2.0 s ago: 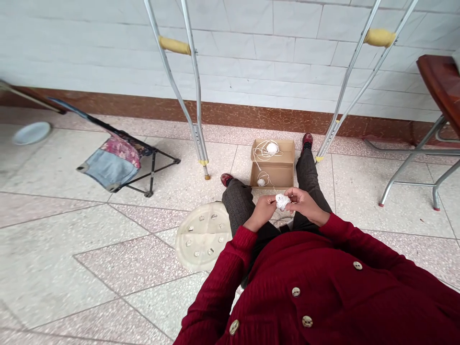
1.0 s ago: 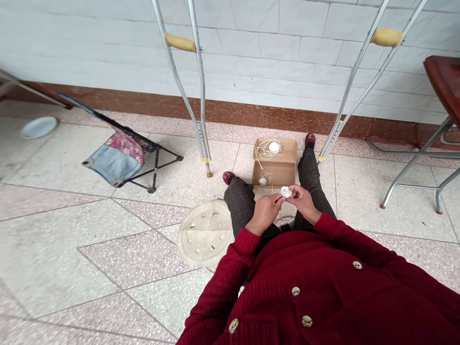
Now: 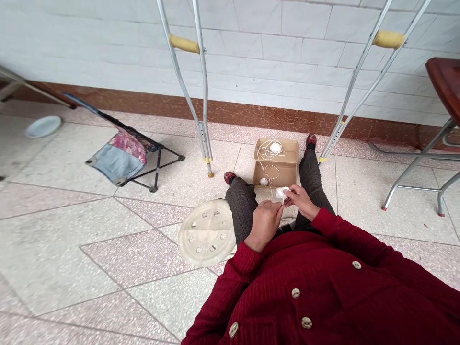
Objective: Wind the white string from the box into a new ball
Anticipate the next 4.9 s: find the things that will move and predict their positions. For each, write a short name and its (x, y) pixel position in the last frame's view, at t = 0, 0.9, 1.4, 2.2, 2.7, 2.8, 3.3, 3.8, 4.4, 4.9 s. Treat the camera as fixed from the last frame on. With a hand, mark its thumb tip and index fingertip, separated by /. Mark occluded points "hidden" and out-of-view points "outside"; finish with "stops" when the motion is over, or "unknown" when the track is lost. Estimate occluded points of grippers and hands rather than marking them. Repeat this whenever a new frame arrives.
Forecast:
large white string ball: (282, 194) (287, 191) (290, 217) (292, 215) (293, 221) (293, 217) (294, 194) (290, 191) (289, 206) (283, 192)
left hand: (283, 207)/(281, 210) (285, 200)/(283, 208) (282, 202)/(279, 208) (287, 202)/(283, 210) (282, 203)/(281, 209) (282, 199)/(279, 205) (284, 206)/(284, 215) (290, 205)/(290, 212) (282, 195)/(280, 200) (279, 198)/(281, 206)
right hand: (283, 190)/(287, 193) (285, 190)/(291, 191) (291, 216)/(294, 213) (293, 211)/(297, 209) (295, 217)/(295, 216) (295, 215)/(296, 214) (295, 193)/(295, 193) (293, 190)/(298, 191) (291, 204)/(295, 202) (287, 193)/(288, 195)

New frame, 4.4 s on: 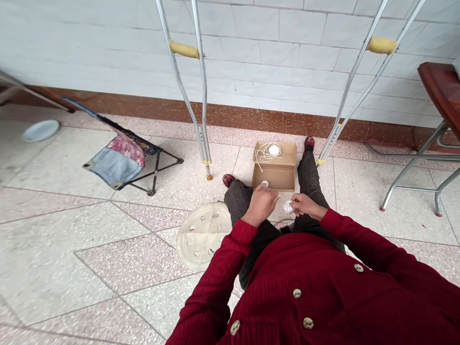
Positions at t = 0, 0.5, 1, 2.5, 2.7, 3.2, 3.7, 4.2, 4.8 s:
large white string ball: (287, 207) (282, 193) (285, 193) (288, 189) (287, 189) (284, 210) (283, 193) (286, 199) (283, 194)
left hand: (281, 196)/(279, 201) (278, 199)/(280, 208) (284, 197)/(282, 205) (288, 204)/(287, 213) (281, 207)/(280, 218) (281, 190)/(278, 197) (278, 205)/(280, 214) (284, 191)/(280, 195) (275, 206)/(275, 216)
right hand: (290, 205)/(293, 203) (286, 194)/(286, 196) (287, 197)/(290, 197) (289, 192)/(293, 191) (290, 192)/(292, 193) (288, 210)/(291, 208) (285, 198)/(286, 197) (284, 203)/(289, 201) (285, 199)/(288, 195)

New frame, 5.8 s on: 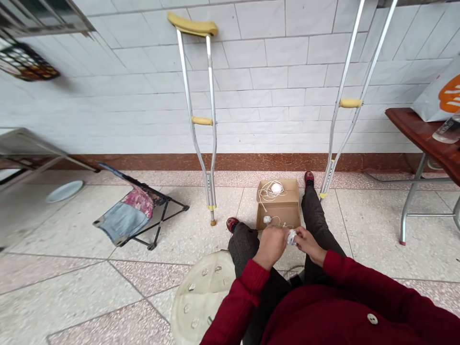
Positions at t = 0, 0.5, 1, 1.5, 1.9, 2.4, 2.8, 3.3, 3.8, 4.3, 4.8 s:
large white string ball: (292, 237) (289, 245) (295, 235) (299, 270) (295, 229) (303, 263) (295, 217) (300, 235) (302, 230) (294, 223) (291, 218)
left hand: (287, 232)/(286, 239) (283, 246)/(287, 252) (292, 242)/(292, 251) (290, 247)/(289, 257) (296, 246)/(297, 255) (288, 241)/(287, 251) (296, 250)/(297, 262) (296, 244)/(296, 255) (301, 248)/(303, 255) (287, 229)/(289, 235) (287, 224)/(288, 230)
right hand: (293, 238)/(295, 236) (293, 245)/(293, 242) (296, 237)/(299, 235) (302, 266)/(300, 263) (298, 233)/(302, 230) (306, 260)/(307, 256) (298, 222)/(301, 222) (304, 238)/(306, 235) (303, 233)/(304, 234) (296, 227)/(294, 224) (295, 220)/(298, 217)

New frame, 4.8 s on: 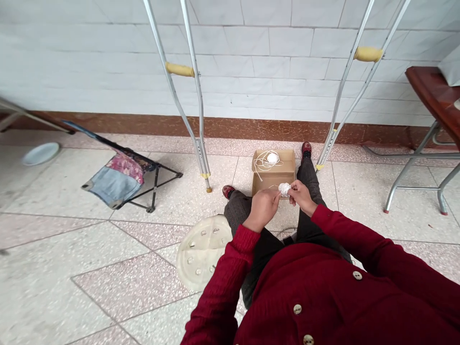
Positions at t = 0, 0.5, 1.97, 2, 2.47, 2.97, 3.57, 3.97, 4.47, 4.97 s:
large white string ball: (285, 189) (282, 201) (289, 213) (289, 215) (286, 208) (284, 208) (291, 214) (293, 199) (292, 206) (286, 201)
left hand: (281, 195)/(281, 200) (280, 209)/(279, 221) (277, 220)/(278, 221) (276, 219)/(278, 220) unknown
right hand: (288, 191)/(291, 188) (285, 203)/(283, 196) (288, 216)/(285, 216) (288, 217)/(285, 216) (284, 209)/(287, 209) (286, 210)/(284, 205) (292, 214)/(294, 211) (295, 202)/(293, 199) (292, 209)/(295, 208) (289, 204)/(290, 200)

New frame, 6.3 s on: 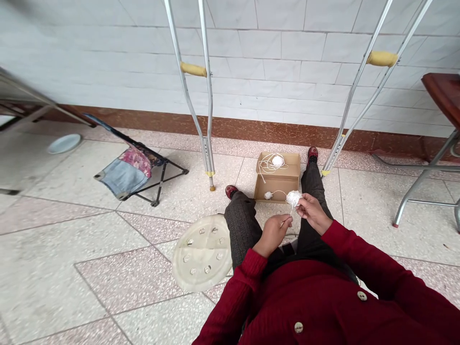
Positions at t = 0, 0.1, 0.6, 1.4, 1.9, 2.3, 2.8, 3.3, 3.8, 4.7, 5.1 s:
large white string ball: (294, 198) (295, 200) (295, 224) (295, 220) (287, 207) (290, 218) (296, 204) (300, 196) (297, 227) (296, 210) (302, 196)
left hand: (292, 219)/(292, 229) (292, 221)/(292, 231) (291, 216)/(288, 224) (289, 214)/(287, 222) (285, 218)/(285, 227) (283, 223)/(283, 231) (291, 215)/(288, 221) (294, 216)/(296, 220) (289, 215)/(288, 221) (295, 219)/(294, 223) (289, 221)/(289, 228)
right hand: (297, 202)/(300, 200) (297, 203)/(299, 202) (298, 225)/(300, 221) (297, 222)/(299, 219) (291, 212)/(288, 201) (293, 225)/(290, 216) (294, 206)/(298, 204) (302, 200)/(303, 199) (300, 232)/(300, 226) (295, 217)/(298, 213) (303, 201)/(304, 201)

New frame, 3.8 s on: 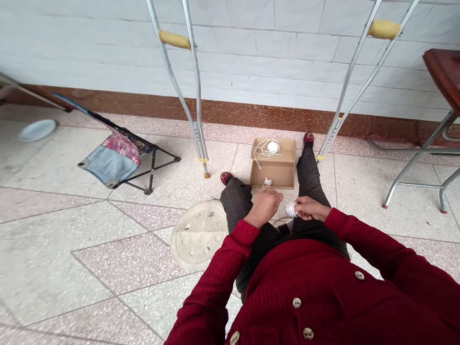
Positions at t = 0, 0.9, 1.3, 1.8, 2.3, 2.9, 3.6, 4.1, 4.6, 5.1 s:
large white string ball: (291, 209) (290, 194) (296, 179) (291, 200) (288, 191) (285, 220) (289, 193) (290, 226) (291, 176) (292, 207)
left hand: (283, 198)/(282, 204) (289, 201)/(288, 206) (283, 203)/(283, 210) (285, 196)/(285, 201) (284, 204)/(284, 214) (284, 203)/(283, 210) (282, 205)/(283, 212) (281, 195)/(282, 200) (284, 203)/(285, 210) (283, 195)/(282, 200)
right hand: (294, 213)/(294, 208) (289, 200)/(292, 196) (297, 184)/(298, 184) (291, 204)/(291, 198) (288, 194)/(290, 188) (288, 221)/(286, 217) (292, 197)/(293, 191) (294, 225)/(294, 221) (293, 181)/(294, 178) (292, 208)/(296, 205)

